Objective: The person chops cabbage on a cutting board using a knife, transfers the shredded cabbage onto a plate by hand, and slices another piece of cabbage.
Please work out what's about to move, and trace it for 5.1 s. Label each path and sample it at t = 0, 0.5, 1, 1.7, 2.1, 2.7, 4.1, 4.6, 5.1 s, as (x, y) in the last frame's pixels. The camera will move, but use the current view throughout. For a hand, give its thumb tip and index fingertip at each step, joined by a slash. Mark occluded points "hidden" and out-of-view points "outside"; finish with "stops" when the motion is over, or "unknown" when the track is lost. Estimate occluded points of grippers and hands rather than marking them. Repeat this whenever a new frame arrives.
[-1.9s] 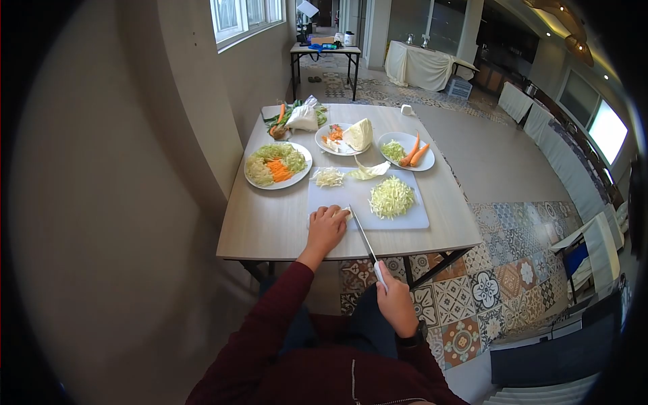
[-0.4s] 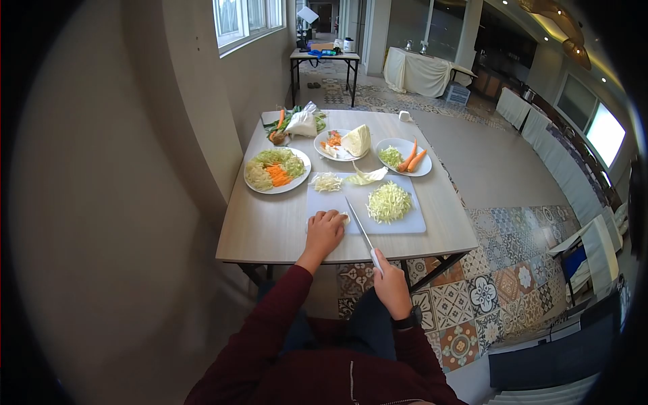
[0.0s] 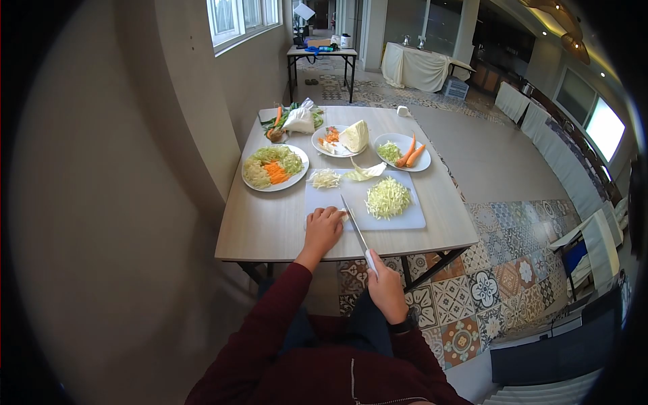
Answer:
white-handled kitchen knife: (359, 236) (356, 242) (360, 247) (356, 232) (383, 230) (375, 236) (359, 243) (359, 243) (363, 250)
right hand: (371, 270)/(373, 249) (363, 281)/(367, 257) (368, 284)/(371, 261) (373, 267)/(369, 245) (394, 261)/(397, 240) (387, 267)/(390, 247) (370, 278)/(371, 256) (371, 278)/(372, 258) (376, 287)/(377, 266)

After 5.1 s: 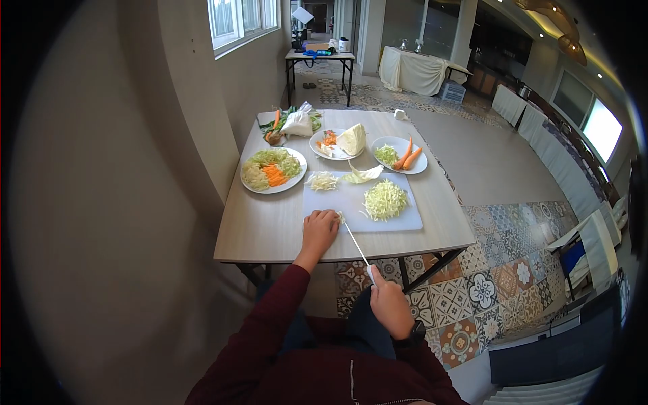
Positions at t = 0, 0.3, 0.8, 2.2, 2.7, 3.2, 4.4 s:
white-handled kitchen knife: (360, 251) (360, 244) (374, 241) (361, 245) (355, 248) (354, 238) (362, 246)
right hand: (374, 287)/(375, 267) (374, 278)/(374, 258) (385, 274)/(386, 255) (374, 277)/(377, 258) (365, 286)/(368, 263) (364, 274)/(367, 253) (376, 280)/(376, 259)

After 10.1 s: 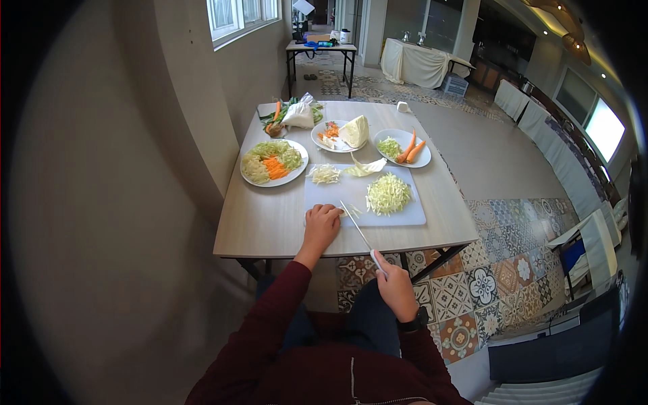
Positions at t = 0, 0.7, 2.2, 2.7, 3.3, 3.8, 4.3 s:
white-handled kitchen knife: (364, 239) (383, 234) (369, 252) (356, 227) (363, 243) (363, 236) (360, 235)
right hand: (379, 272)/(376, 251) (395, 266)/(397, 246) (386, 289)/(386, 267) (370, 262)/(368, 243) (376, 277)/(374, 253) (376, 269)/(376, 249) (374, 270)/(375, 249)

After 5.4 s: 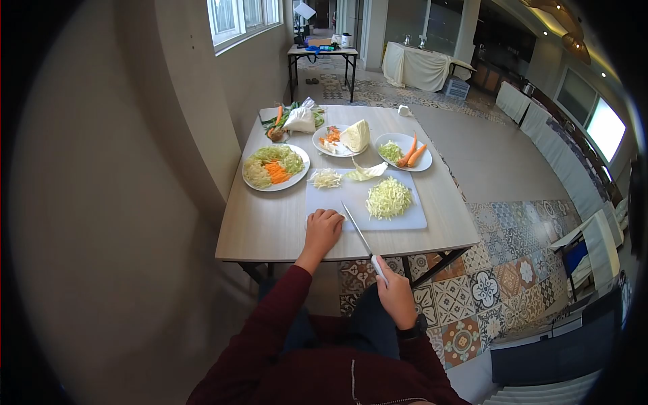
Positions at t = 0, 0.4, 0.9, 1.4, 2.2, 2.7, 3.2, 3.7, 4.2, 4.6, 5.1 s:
white-handled kitchen knife: (366, 244) (365, 243) (360, 249) (353, 234) (364, 246) (364, 245) (366, 249) (366, 253) (364, 249) stops
right hand: (379, 278)/(379, 256) (379, 277)/(380, 255) (373, 283)/(373, 261) (366, 268)/(366, 247) (379, 280)/(379, 259) (377, 278)/(378, 258) (377, 284)/(378, 263) (378, 286)/(379, 263) (375, 283)/(376, 262) (371, 280)/(372, 260) (377, 279)/(379, 259)

